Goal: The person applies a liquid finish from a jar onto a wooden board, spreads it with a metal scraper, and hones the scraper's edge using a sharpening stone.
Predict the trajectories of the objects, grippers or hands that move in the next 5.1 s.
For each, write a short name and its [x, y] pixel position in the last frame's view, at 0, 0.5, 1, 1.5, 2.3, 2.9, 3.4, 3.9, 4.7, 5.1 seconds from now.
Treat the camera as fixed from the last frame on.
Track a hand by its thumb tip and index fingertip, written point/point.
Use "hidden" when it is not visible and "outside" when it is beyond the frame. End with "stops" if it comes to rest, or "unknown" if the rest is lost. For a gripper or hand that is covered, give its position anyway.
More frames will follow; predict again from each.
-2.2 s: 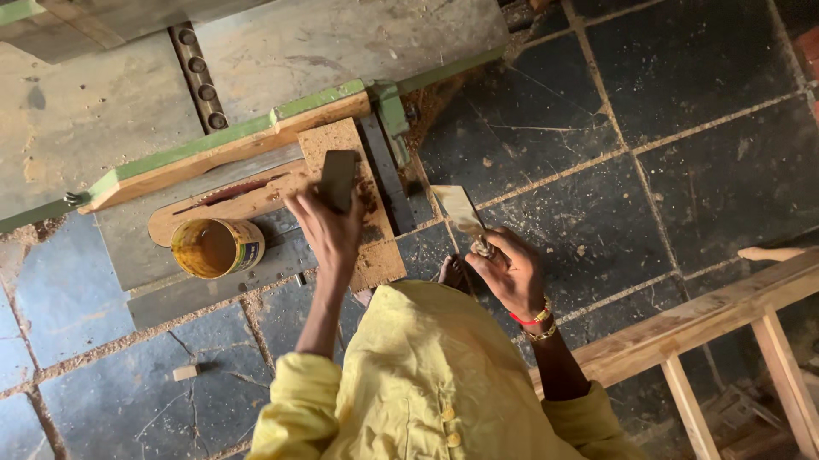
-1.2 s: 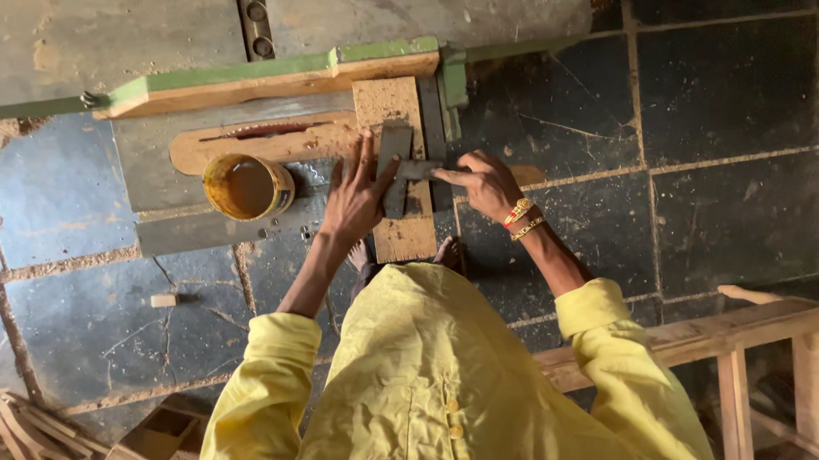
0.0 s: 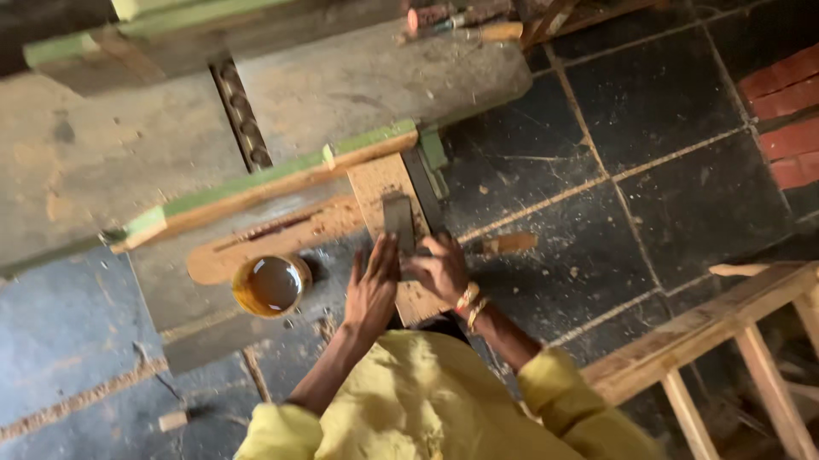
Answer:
wide metal chisel (scraper) with wooden handle: [463, 248] [459, 246] [450, 219] hidden hidden hidden hidden hidden [454, 181] [470, 190]
left hand: [381, 274]/[391, 253] [386, 266]/[391, 246] [387, 244]/[391, 227] [408, 250]/[413, 232] [425, 208]/[429, 183] [416, 209]/[423, 188] [429, 194]/[428, 162] [420, 196]/[418, 163] [379, 208]/[386, 181] [387, 214]/[396, 183]
right hand: [406, 259]/[402, 253] [400, 257]/[406, 253] [414, 215]/[409, 207] [403, 209]/[405, 169] [396, 191]/[416, 164] [358, 205]/[398, 174] [340, 187]/[396, 158] [353, 179]/[401, 154] [404, 208]/[397, 199] [412, 198]/[407, 188]

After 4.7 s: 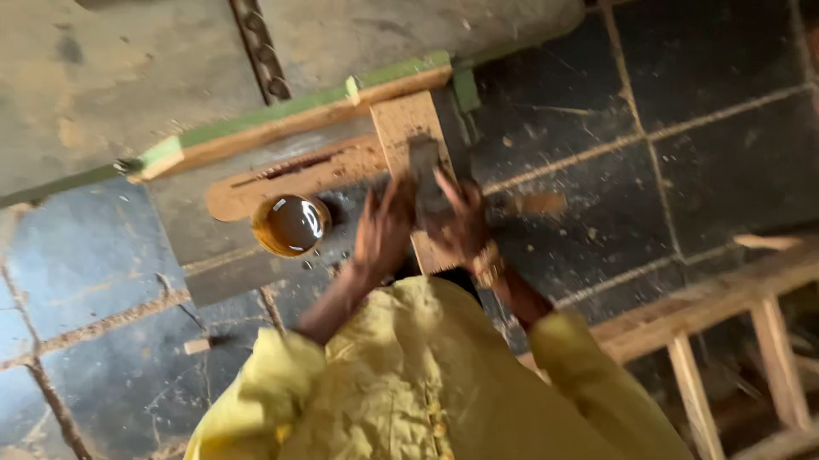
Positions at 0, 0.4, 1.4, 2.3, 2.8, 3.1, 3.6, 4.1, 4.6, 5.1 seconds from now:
wide metal chisel (scraper) with wooden handle: [486, 208] [501, 221] [500, 236] [500, 235] [515, 259] [522, 277] [497, 268] [393, 282] [402, 255] [414, 249]
left hand: [403, 223]/[414, 196] [410, 230]/[425, 200] [417, 252]/[422, 245] [440, 274]/[429, 238] [445, 248]/[446, 250] [432, 246]/[440, 249] [422, 257]/[415, 250] [322, 257]/[324, 273] [330, 223]/[336, 219] [350, 218]/[354, 216]
right hand: [429, 227]/[423, 217] [439, 219]/[435, 207] [437, 241]/[449, 209] [469, 203]/[478, 218] [467, 238]/[481, 233] [459, 272]/[469, 241] [436, 264]/[435, 233] [384, 298]/[351, 258] [410, 260]/[378, 238] [421, 254]/[383, 231]

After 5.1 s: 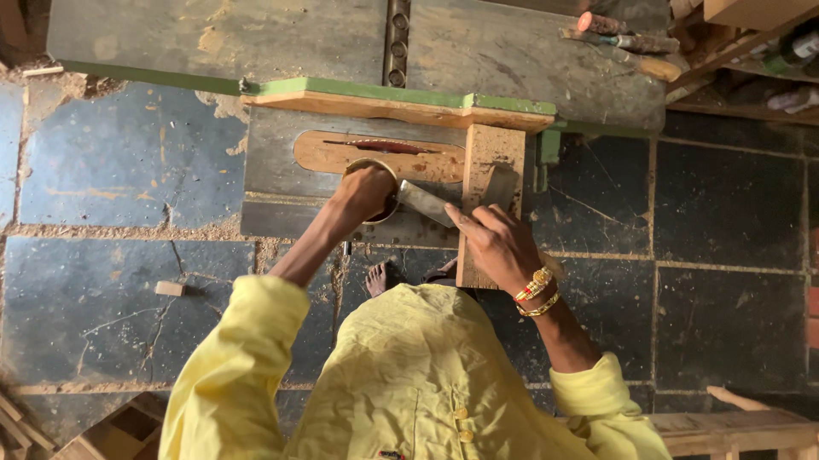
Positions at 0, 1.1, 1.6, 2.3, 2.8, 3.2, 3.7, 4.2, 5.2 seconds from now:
wide metal chisel (scraper) with wooden handle: [471, 226] [448, 222] [448, 229] [452, 244] [452, 244] [439, 249] [437, 259] stops
left hand: [378, 191]/[381, 191] [385, 196]/[382, 158] [367, 178]/[375, 177] [378, 187]/[381, 189] [385, 172]/[372, 183] [423, 244]/[424, 192] [390, 193]/[391, 148] [399, 195]/[388, 196] [367, 181]/[370, 171]
right hand: [472, 234]/[448, 202] [452, 230]/[429, 201] [447, 240]/[440, 211] [450, 252]/[446, 223] [452, 247]/[443, 240] [435, 242]/[422, 238] [435, 258]/[423, 259] [449, 263]/[437, 264] [441, 256]/[431, 257]

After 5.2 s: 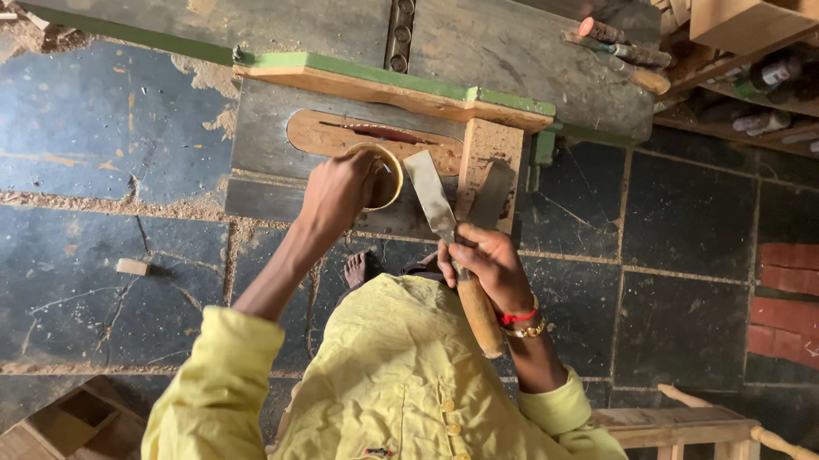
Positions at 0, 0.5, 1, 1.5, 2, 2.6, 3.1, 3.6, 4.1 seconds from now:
wide metal chisel (scraper) with wooden handle: [454, 250] [425, 250] [443, 275] [534, 295] [635, 345] [647, 366] [651, 368] [653, 370] [659, 351]
left hand: [374, 168]/[376, 158] [424, 223]/[423, 147] [377, 125]/[359, 61] [534, 228]/[530, 221] [669, 314]/[647, 329] [689, 341]/[665, 351] [692, 358]/[674, 360] [691, 352]/[670, 360] [695, 340]/[680, 334]
right hand: [454, 250]/[442, 251] [421, 234]/[402, 229] [444, 275]/[429, 278] [534, 310]/[536, 292] [597, 343]/[619, 329] [604, 358]/[627, 349] [607, 358]/[628, 353] [611, 361]/[630, 352] [615, 347]/[632, 336]

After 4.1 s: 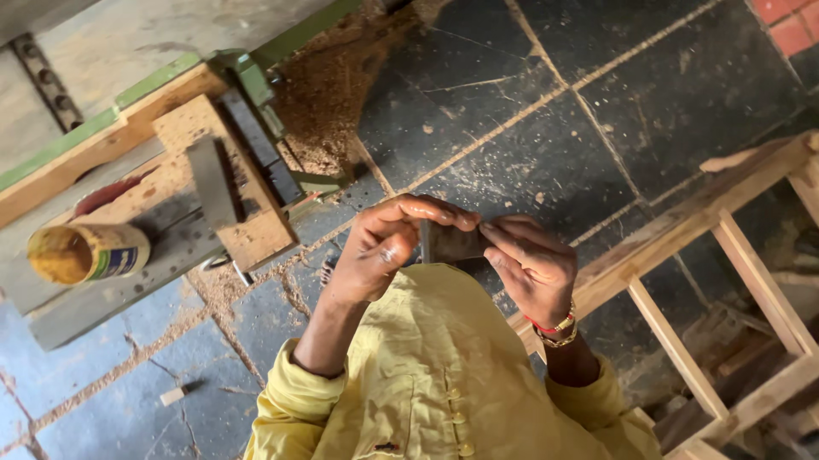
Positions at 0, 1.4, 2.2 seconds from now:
wide metal chisel (scraper) with wooden handle: [484, 241] [268, 242] [237, 233]
left hand: [401, 245]/[447, 223] [144, 262]/[194, 244] [123, 242]/[161, 231]
right hand: [488, 245]/[489, 225] [310, 242]/[293, 226] [281, 232]/[264, 217]

